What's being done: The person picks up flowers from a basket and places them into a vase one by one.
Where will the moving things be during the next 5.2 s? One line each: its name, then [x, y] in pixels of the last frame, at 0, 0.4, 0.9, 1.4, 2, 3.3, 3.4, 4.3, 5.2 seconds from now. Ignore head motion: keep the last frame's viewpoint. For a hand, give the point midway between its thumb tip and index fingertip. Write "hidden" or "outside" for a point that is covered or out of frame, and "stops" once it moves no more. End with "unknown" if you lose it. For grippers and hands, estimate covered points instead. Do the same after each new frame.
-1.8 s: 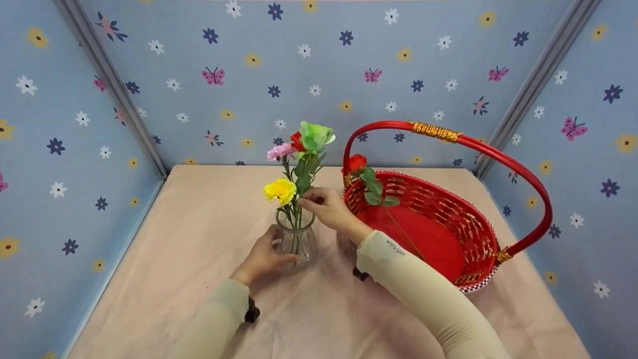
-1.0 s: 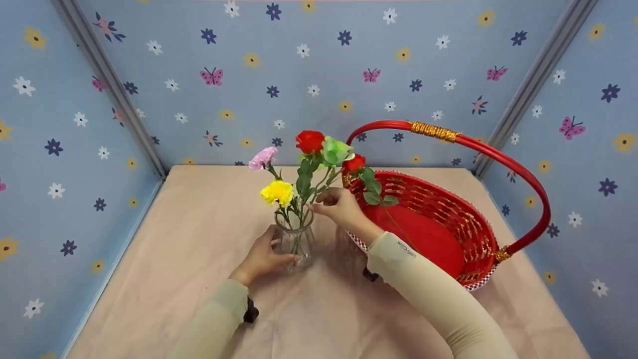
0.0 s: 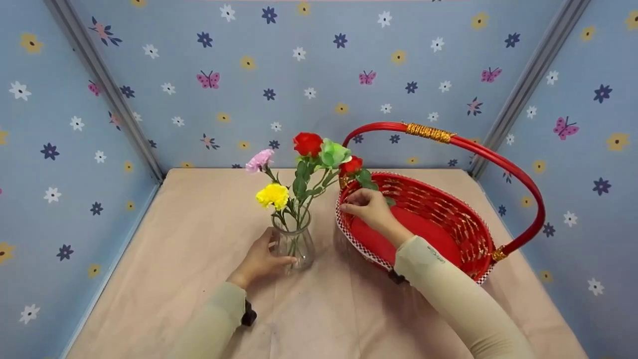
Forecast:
red rose with leafy stem: [369, 186] [369, 186] [369, 186] [369, 186] [369, 186] [380, 204] [379, 204] [380, 205] [394, 200]
right hand: [337, 200] [349, 199] [365, 200] [372, 200] [380, 203] [379, 216] [379, 216] [381, 216] [392, 206]

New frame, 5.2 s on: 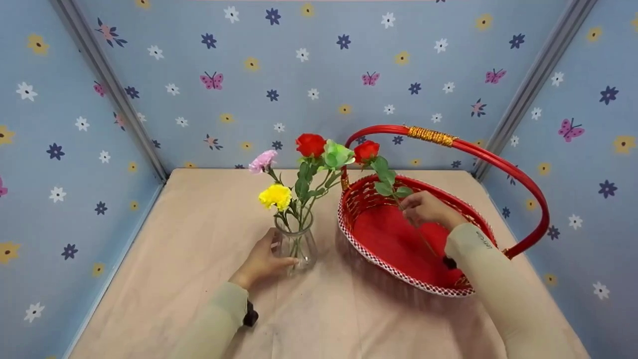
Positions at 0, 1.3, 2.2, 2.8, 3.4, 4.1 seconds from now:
red rose with leafy stem: [397, 201] [397, 200] [386, 202] [375, 208] [367, 215] [366, 211]
right hand: [395, 208] [392, 206] [378, 207] [363, 216] [354, 230] [354, 227]

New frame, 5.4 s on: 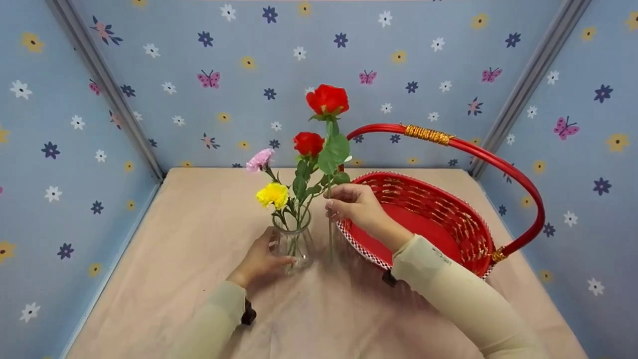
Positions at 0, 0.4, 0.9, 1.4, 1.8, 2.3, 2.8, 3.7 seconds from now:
red rose with leafy stem: [329, 183] [320, 174] [309, 162] [303, 151] [297, 167] [292, 184] [293, 191] [289, 198]
right hand: [317, 198] [310, 187] [299, 173] [293, 163] [287, 177] [285, 195] [286, 204] [301, 213]

